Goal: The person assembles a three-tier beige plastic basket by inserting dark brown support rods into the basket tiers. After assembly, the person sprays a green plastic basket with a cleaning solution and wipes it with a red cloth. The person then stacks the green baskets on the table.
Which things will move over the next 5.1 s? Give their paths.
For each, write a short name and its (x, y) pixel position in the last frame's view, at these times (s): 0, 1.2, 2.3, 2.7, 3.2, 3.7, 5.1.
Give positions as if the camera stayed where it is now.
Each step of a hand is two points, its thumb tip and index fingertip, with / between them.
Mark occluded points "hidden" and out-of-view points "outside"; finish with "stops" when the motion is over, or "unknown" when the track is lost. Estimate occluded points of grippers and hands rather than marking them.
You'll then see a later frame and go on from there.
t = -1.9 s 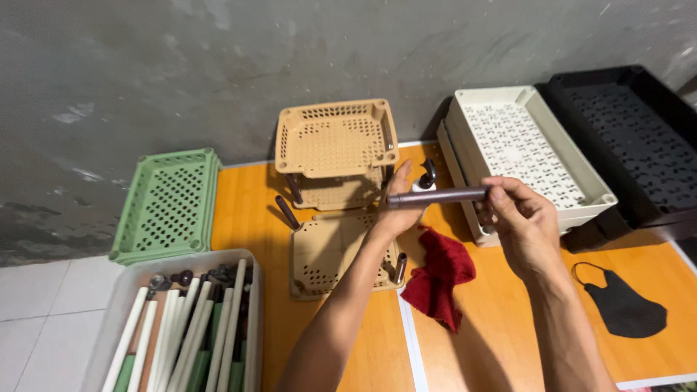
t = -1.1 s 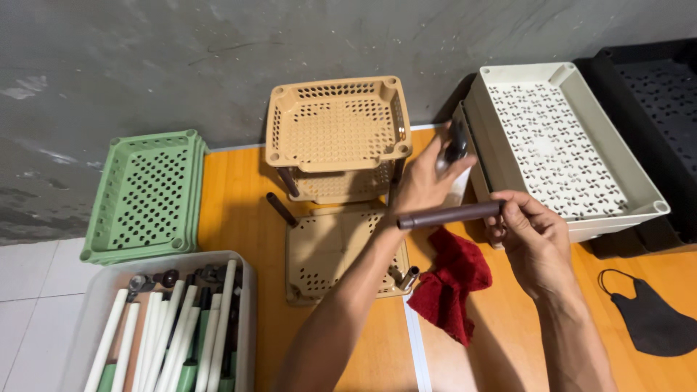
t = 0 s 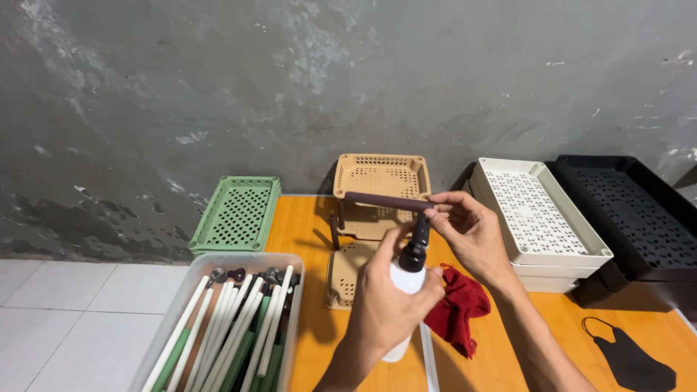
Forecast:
dark brown support rod: (392, 203) (416, 192) (417, 194) (410, 196) (424, 200) (465, 200) (479, 203)
white spray bottle with black nozzle: (405, 289) (358, 306) (303, 215) stops
red cloth: (457, 307) (457, 307) (457, 307) (457, 307) (457, 307) (457, 307) (487, 268)
left hand: (440, 273)/(420, 229) (370, 290)/(346, 252) (308, 201)/(301, 195) (309, 204)/(301, 198) (302, 211)/(290, 202) (390, 222)/(389, 210) (482, 268)/(472, 250)
right hand: (430, 215)/(431, 200) (455, 221)/(463, 203) (442, 211)/(450, 201) (434, 212)/(442, 201) (451, 220)/(459, 205) (499, 229)/(508, 213) (505, 224)/(513, 214)

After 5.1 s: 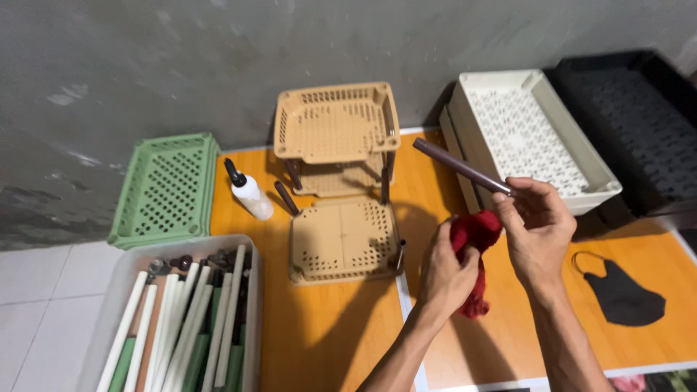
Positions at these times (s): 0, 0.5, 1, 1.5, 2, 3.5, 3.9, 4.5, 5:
dark brown support rod: (464, 169) (457, 167) (380, 181) (253, 201) (278, 219) (245, 228) (275, 241) (289, 237) (372, 242)
red cloth: (475, 245) (333, 262) (187, 249) (322, 230) (356, 265) (325, 235) (352, 258) (367, 244) (330, 229)
left hand: (468, 249)/(456, 224) (312, 269)/(335, 257) (200, 287)/(164, 243) (311, 278)/(322, 245) (341, 308)/(350, 286) (318, 267)/(317, 221) (324, 284)/(319, 238) (342, 281)/(339, 238) (313, 269)/(317, 220)
right hand: (501, 198)/(511, 183) (508, 210)/(523, 185) (444, 219)/(453, 181) (406, 249)/(414, 224) (389, 248)/(378, 216) (373, 258)/(369, 257) (381, 261)/(370, 251) (395, 261)/(386, 239) (391, 245)/(375, 247)

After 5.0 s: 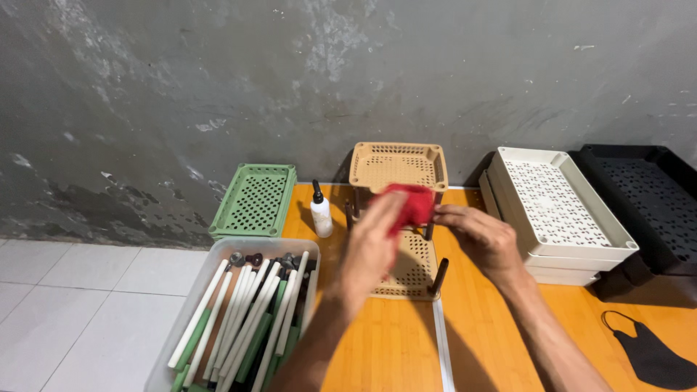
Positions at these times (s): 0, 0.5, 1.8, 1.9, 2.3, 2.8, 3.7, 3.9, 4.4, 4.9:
dark brown support rod: (435, 217) (420, 216) (355, 199) (423, 217) (431, 218) (429, 199) (403, 222) (405, 218) (384, 181) (382, 176)
red cloth: (407, 206) (393, 214) (401, 206) (392, 206) (402, 212) (361, 225) (383, 221) (384, 221) (406, 229) (407, 233)
left hand: (392, 231)/(402, 197) (379, 233)/(387, 211) (390, 239)/(402, 200) (367, 237)/(385, 199) (394, 245)/(398, 206) (362, 218)/(367, 203) (372, 191)/(375, 175) (369, 190)/(372, 173) (402, 204)/(400, 184) (407, 210)/(405, 192)
right hand: (446, 221)/(437, 218) (456, 218)/(448, 209) (424, 226)/(430, 216) (427, 228)/(432, 216) (435, 231)/(434, 220) (459, 214)/(466, 207) (417, 229)/(403, 241) (423, 239)/(420, 229) (431, 213)/(419, 240) (415, 222)/(416, 245)

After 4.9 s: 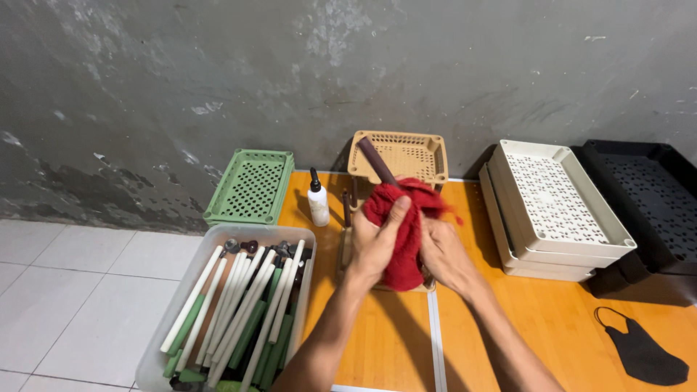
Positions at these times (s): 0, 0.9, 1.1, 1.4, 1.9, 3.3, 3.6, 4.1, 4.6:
dark brown support rod: (381, 167) (413, 187) (420, 192) (432, 199) (470, 180) (463, 184) (460, 186) (454, 192) (438, 204)
red cloth: (405, 226) (411, 187) (416, 197) (385, 190) (411, 272) (297, 195) (297, 204) (295, 213) (295, 213)
left hand: (406, 203)/(404, 184) (402, 225)/(435, 180) (409, 231)/(438, 191) (380, 221)/(407, 190) (407, 271)/(408, 240) (297, 199)/(287, 184) (309, 215)/(290, 203) (328, 195)/(325, 188) (405, 214)/(403, 197)
right hand: (413, 215)/(413, 238) (427, 210)/(423, 201) (433, 212)/(428, 197) (445, 204)/(440, 192) (516, 186)/(507, 175) (498, 187)/(491, 179) (494, 188)/(486, 181) (492, 197)/(485, 188) (481, 204)/(475, 187)

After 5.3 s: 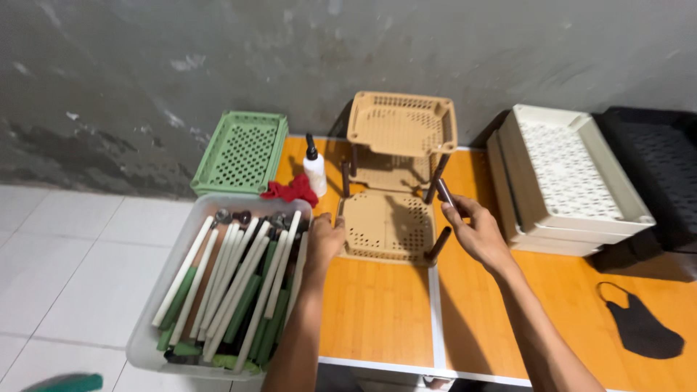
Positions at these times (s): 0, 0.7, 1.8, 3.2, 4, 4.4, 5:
dark brown support rod: (446, 196) (438, 202) (477, 182) (468, 143) (463, 163) (456, 164) (451, 160)
beige basket tier with brown legs: (387, 225) (384, 215) (403, 142) (419, 113) (411, 136) (406, 141) (396, 151)
left hand: (341, 215)/(330, 215) (342, 208)/(337, 221) (406, 125)/(389, 98) (391, 112)/(401, 67) (385, 130)/(391, 96) (386, 135)/(386, 100) (399, 141)/(378, 109)
right hand: (444, 204)/(450, 197) (435, 208)/(434, 200) (473, 199)/(481, 170) (486, 158)/(489, 132) (475, 181)/(479, 155) (470, 175)/(468, 156) (462, 158)/(468, 154)

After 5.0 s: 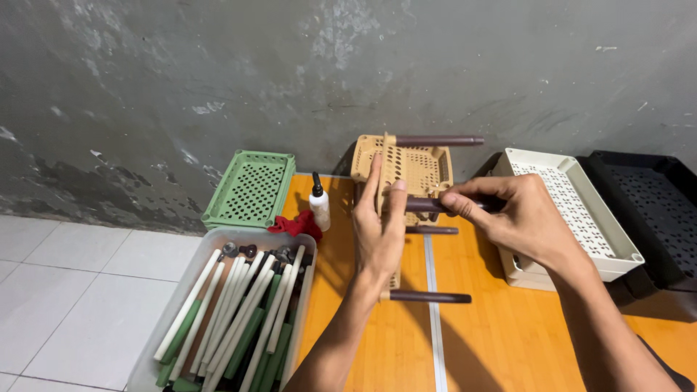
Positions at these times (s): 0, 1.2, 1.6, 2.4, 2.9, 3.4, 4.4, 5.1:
dark brown support rod: (441, 205) (311, 207) (302, 209) (277, 209) (307, 179) (408, 156) hidden (479, 244)
beige basket tier with brown legs: (393, 196) (336, 226) (335, 227) (340, 229) (347, 222) (379, 197) (395, 176) (426, 177)
two-tier beige basket rack: (419, 174) (419, 174) (394, 147) (427, 219) (433, 248) (438, 259) stops
left hand: (396, 188)/(378, 161) (270, 207)/(284, 188) (270, 205)/(287, 189) (242, 209)/(271, 178) (254, 186)/(284, 154) (315, 160)/(328, 127) (464, 122)/(438, 82) (356, 235)/(361, 226)
right hand: (450, 203)/(455, 199) (454, 172)/(456, 174) (439, 177)/(433, 182) (470, 233)/(459, 239) (467, 250)/(457, 254) (553, 187)/(562, 175) (473, 153)/(473, 122) (489, 214)/(511, 201)

